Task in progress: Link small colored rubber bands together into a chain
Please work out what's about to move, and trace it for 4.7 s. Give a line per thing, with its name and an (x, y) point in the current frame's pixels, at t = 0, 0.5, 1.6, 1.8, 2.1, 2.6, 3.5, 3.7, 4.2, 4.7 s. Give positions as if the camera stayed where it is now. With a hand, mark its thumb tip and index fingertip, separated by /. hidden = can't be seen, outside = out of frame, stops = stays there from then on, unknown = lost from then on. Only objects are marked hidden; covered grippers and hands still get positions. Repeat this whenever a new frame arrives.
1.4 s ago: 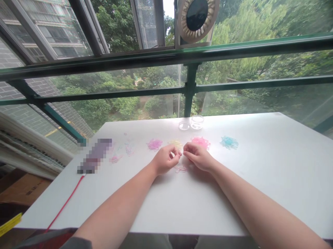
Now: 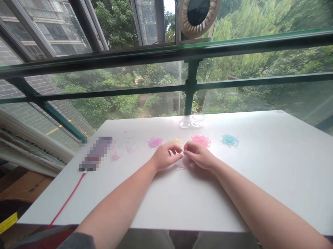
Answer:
left hand: (182, 156)/(182, 153) (180, 153)/(179, 154) (181, 153)/(181, 154) (182, 154)/(182, 153) (182, 155)/(181, 155) (182, 156)/(181, 155) (180, 155)/(179, 157) (180, 156)/(179, 157) (178, 151)/(178, 153) (175, 147)/(174, 148)

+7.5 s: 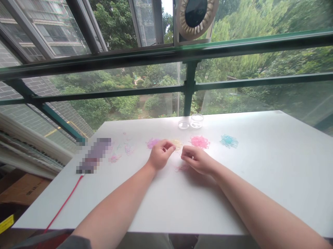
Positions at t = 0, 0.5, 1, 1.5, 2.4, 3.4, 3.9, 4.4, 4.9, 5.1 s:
small rubber band chain: (178, 152) (176, 151) (178, 151) (181, 155) (185, 156) (183, 163) (183, 156) (181, 152) stops
purple rubber band: hidden hidden hidden hidden hidden (157, 141) (156, 137) (173, 148) hidden hidden
left hand: (175, 147)/(174, 149) (169, 143)/(169, 144) (174, 148)/(173, 149) (178, 152)/(177, 154) (154, 141)/(156, 140) (153, 141)/(157, 139) (154, 139)/(156, 136) (173, 150)/(173, 147) (180, 155)/(180, 157) (180, 154)/(178, 156)
right hand: (184, 158)/(188, 161) (184, 158)/(188, 161) (184, 157)/(186, 160) (183, 158)/(187, 161) (186, 156)/(187, 159) (187, 163)/(185, 166) (184, 156)/(184, 158) (184, 152)/(183, 154) stops

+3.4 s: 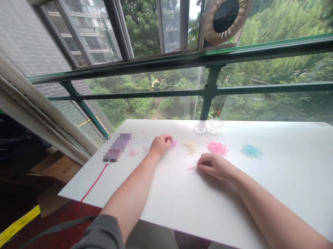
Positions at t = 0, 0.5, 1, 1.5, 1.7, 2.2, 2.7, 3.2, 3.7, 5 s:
small rubber band chain: (197, 167) (199, 159) (197, 155) (195, 156) (196, 155) (196, 157) (196, 159) (197, 157) (197, 157) (199, 160)
purple rubber band: (172, 142) (171, 138) (188, 150) hidden hidden hidden hidden hidden hidden hidden
left hand: (168, 141)/(172, 139) (170, 139)/(172, 136) (189, 152)/(188, 149) (196, 158)/(195, 159) (195, 157)/(193, 158) (195, 158)/(193, 159) (195, 162)/(194, 162) (194, 157)/(193, 158) (194, 156)/(193, 157) (198, 163)/(197, 162)
right hand: (202, 167)/(200, 170) (200, 160)/(199, 161) (200, 156)/(198, 157) (199, 156)/(196, 159) (199, 156)/(198, 158) (201, 158)/(200, 158) stops

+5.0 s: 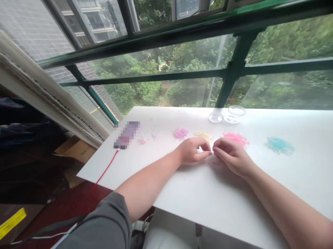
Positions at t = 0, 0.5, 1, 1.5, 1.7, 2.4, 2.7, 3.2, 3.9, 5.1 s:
small rubber band chain: (213, 151) (211, 148) (210, 146) (207, 147) (209, 151) (208, 151) (213, 150) (214, 150) (208, 148) (206, 150)
left hand: (211, 155)/(210, 154) (208, 150)/(206, 150) (205, 148)/(204, 148) (201, 145)/(200, 145) (207, 153)/(204, 154) (206, 152)/(204, 152) (207, 157)/(206, 158) (210, 157)/(208, 159) (203, 144)/(202, 145) (204, 144)/(203, 145)
right hand: (213, 149)/(215, 152) (214, 148)/(216, 151) (217, 148)/(217, 149) (215, 154)/(215, 156) (215, 152)/(215, 153) (214, 153)/(214, 155) (218, 146)/(219, 147) (219, 144)/(220, 146) (214, 153)/(215, 155) (212, 158)/(213, 162)

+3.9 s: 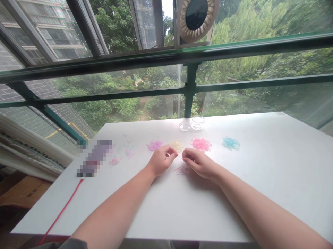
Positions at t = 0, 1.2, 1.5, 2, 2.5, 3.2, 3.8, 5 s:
left hand: (177, 154)/(176, 155) (177, 153)/(177, 155) (180, 158)/(179, 160) (181, 166)/(182, 168) (176, 154)/(177, 155) (175, 150)/(178, 149) (176, 162)/(182, 163) (177, 154)/(175, 151)
right hand: (187, 160)/(187, 162) (185, 166)/(186, 169) (187, 156)/(187, 158) (188, 154)/(189, 155) (186, 156)/(186, 158) (187, 167)/(184, 168) (187, 160)/(186, 162) (186, 155)/(186, 156)

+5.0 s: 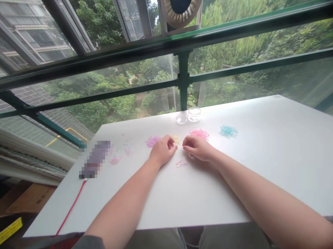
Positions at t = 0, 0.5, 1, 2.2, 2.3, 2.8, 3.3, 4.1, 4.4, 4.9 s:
small rubber band chain: (180, 147) (175, 148) (179, 147) (182, 152) (182, 151) (182, 153) (181, 155) (182, 149) (179, 154) (180, 152)
left hand: (176, 148)/(174, 144) (168, 142)/(168, 145) (176, 154)/(179, 151) (181, 154)/(183, 152) (180, 153)/(183, 154) (177, 157)/(177, 159) (177, 155)/(178, 156) (174, 156)/(174, 157) (175, 155)/(174, 157) (178, 151)/(177, 159)
right hand: (185, 148)/(185, 148) (187, 148)/(185, 148) (186, 145)/(183, 146) (185, 153)/(184, 153) (185, 153)/(184, 152) (188, 147)/(186, 148) (184, 155)/(185, 156) (188, 147)/(188, 148) (183, 155)/(184, 157) (182, 152)/(184, 158)

